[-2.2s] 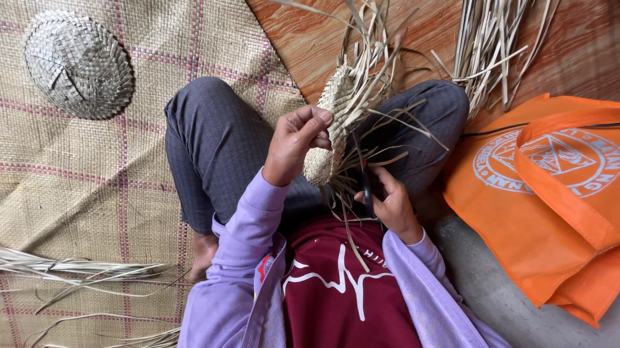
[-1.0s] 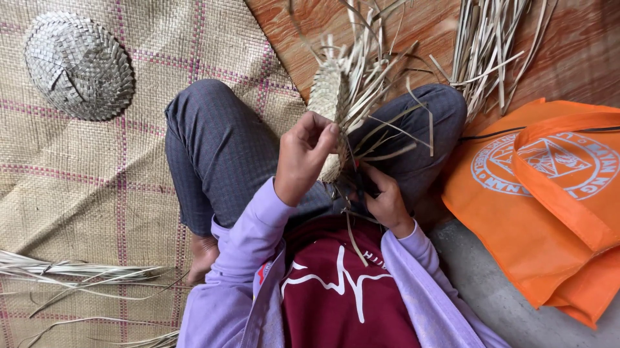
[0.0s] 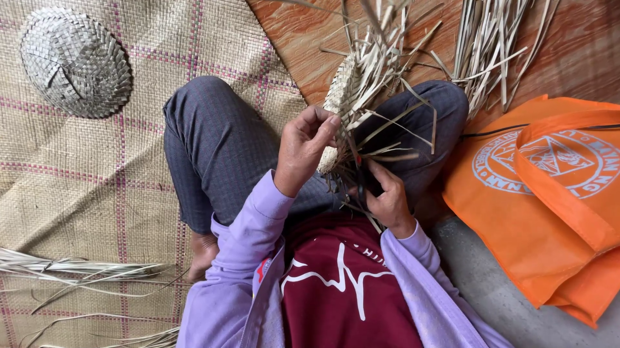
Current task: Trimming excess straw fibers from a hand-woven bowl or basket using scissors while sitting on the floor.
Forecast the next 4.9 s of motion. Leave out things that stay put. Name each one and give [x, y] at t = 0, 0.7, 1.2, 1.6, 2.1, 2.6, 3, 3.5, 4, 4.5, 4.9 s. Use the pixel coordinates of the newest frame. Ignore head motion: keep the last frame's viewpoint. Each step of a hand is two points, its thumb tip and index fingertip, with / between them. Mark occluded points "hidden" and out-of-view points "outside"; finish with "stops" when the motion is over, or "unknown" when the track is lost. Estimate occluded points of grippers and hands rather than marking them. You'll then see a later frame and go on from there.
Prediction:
left hand: [336, 119]/[339, 123] [337, 119]/[338, 122] [338, 120]/[340, 123] [338, 120]/[340, 123] [341, 126]/[341, 130] [339, 124]/[340, 129] [335, 123]/[336, 127] [332, 120]/[333, 126] [345, 127]/[344, 133] stops
right hand: [348, 186]/[359, 159] [359, 196]/[361, 172] [357, 194]/[359, 170] [353, 196]/[354, 179] [352, 194]/[355, 174] [350, 195]/[355, 177] [346, 193]/[355, 170] [357, 182]/[365, 158] [351, 187]/[363, 159] [358, 193]/[361, 169] [357, 192]/[360, 169]

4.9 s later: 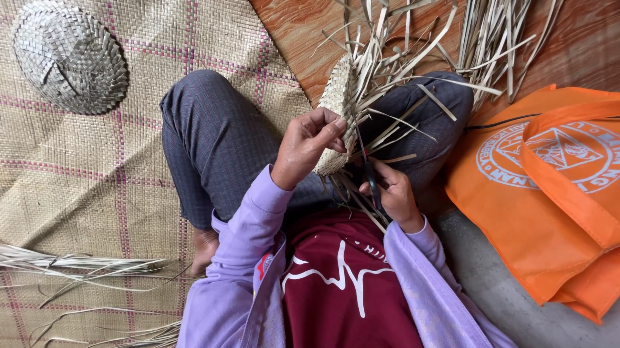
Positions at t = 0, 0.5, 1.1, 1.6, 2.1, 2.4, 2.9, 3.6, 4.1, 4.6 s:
woven straw bowl with loose fibers: [336, 111] [337, 109] [331, 116] [327, 115] [311, 110] [316, 107] [322, 109] stops
black-handled scissors: [365, 159] [362, 161] [355, 161] [353, 161] [350, 159] [356, 156] stops
left hand: [342, 122]/[343, 129] [339, 119]/[339, 126] [336, 112]/[338, 114] [323, 113]/[325, 123] [329, 117]/[332, 116] [327, 110]/[330, 106] [332, 112]/[323, 90] [334, 113]/[318, 97] stops
right hand: [358, 187]/[361, 163] [351, 190]/[358, 166] [346, 186]/[356, 158] [347, 187]/[358, 161] [341, 187]/[345, 156] [352, 181]/[352, 161] [352, 182]/[353, 164] [352, 183]/[355, 160] stops

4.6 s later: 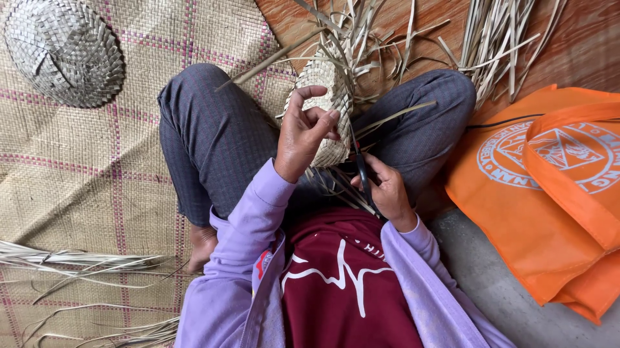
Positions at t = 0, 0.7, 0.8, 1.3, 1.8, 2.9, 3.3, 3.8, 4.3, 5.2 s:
black-handled scissors: [358, 153] [361, 155] [361, 155] [361, 155] [361, 155] [360, 156] [366, 153] [376, 156] [366, 129] [437, 79]
left hand: [335, 113]/[322, 93] [344, 122]/[338, 97] [343, 122]/[338, 99] [341, 123]/[337, 101] [341, 123]/[337, 101] [343, 125]/[341, 117] [341, 127]/[341, 118] [323, 128]/[330, 86] [324, 110]/[328, 98] [332, 125]/[310, 79]
right hand: [352, 181]/[356, 157] [352, 185]/[355, 164] [353, 183]/[354, 166] [353, 184]/[356, 162] [354, 181]/[357, 161] [351, 182]/[354, 165] [357, 178]/[359, 169] [361, 179]/[366, 158] [341, 149]/[359, 120] [412, 73]/[441, 58]

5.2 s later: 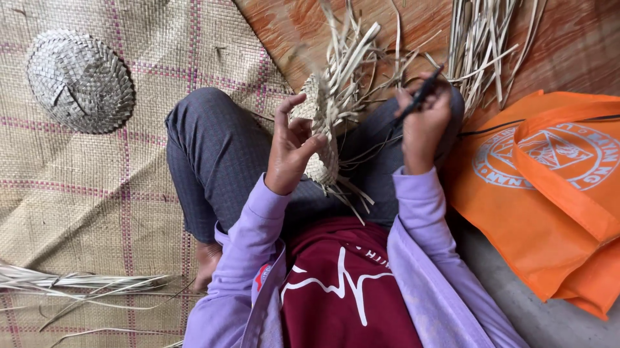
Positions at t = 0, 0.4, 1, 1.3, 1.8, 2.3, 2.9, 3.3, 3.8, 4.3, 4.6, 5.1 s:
black-handled scissors: [422, 93] [386, 134] [389, 112] [367, 163] [357, 169] stops
left hand: [326, 138]/[304, 97] [339, 136]/[323, 104] [332, 131]/[326, 116] [326, 125]/[321, 108] [320, 124]/[315, 106] [328, 130]/[323, 111] [326, 127]/[320, 110] [333, 130]/[326, 112] [338, 134]/[332, 116] stops
right hand: [399, 88]/[425, 74] [360, 151]/[381, 126] [360, 129]/[380, 116] [354, 198]/[369, 166] [347, 201]/[359, 175] [343, 195]/[359, 167] [343, 195]/[361, 169] [347, 200]/[356, 173] [343, 197]/[351, 173] [347, 194]/[353, 177] stops

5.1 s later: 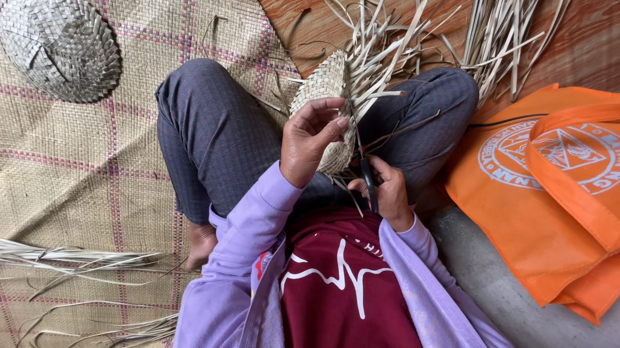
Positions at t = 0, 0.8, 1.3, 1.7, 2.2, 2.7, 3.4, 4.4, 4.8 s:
black-handled scissors: [361, 155] [360, 157] [357, 158] [357, 169] [358, 162] [360, 167] [363, 164] [348, 158] [347, 158]
left hand: [347, 120]/[340, 102] [346, 120]/[339, 103] [344, 120]/[338, 99] [336, 115]/[329, 94] [340, 118]/[333, 98] [340, 118]/[333, 99] [347, 123]/[340, 104] [315, 119]/[323, 88] [320, 117]/[325, 97]
right hand: [347, 184]/[356, 165] [344, 183]/[353, 172] [340, 189]/[351, 175] [340, 197]/[353, 182] [339, 189]/[355, 172] [345, 195]/[355, 175] [346, 187]/[354, 173] [332, 189]/[347, 161] [346, 179]/[347, 155]

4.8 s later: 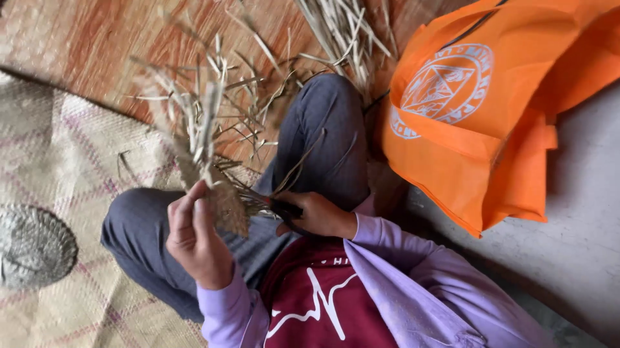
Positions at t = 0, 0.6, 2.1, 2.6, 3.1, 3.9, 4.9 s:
woven straw bowl with loose fibers: [213, 190] [189, 169] [199, 171] [212, 168] [211, 178] [203, 174] [203, 176]
black-handled scissors: [270, 203] [273, 186] [283, 176] [272, 146] [262, 136] [293, 166] [276, 189]
left hand: [207, 198]/[200, 181] [214, 167]/[208, 153] [221, 174]/[211, 163] [247, 178]/[239, 169] [256, 178]/[236, 166] [220, 177]/[213, 166] [225, 173]/[216, 162]
right hand: [278, 222]/[270, 200] [280, 217]/[279, 196] [279, 206]/[280, 183] [252, 171]/[261, 147] [243, 167]/[252, 150] [296, 172]/[290, 169] [281, 220]/[278, 199]

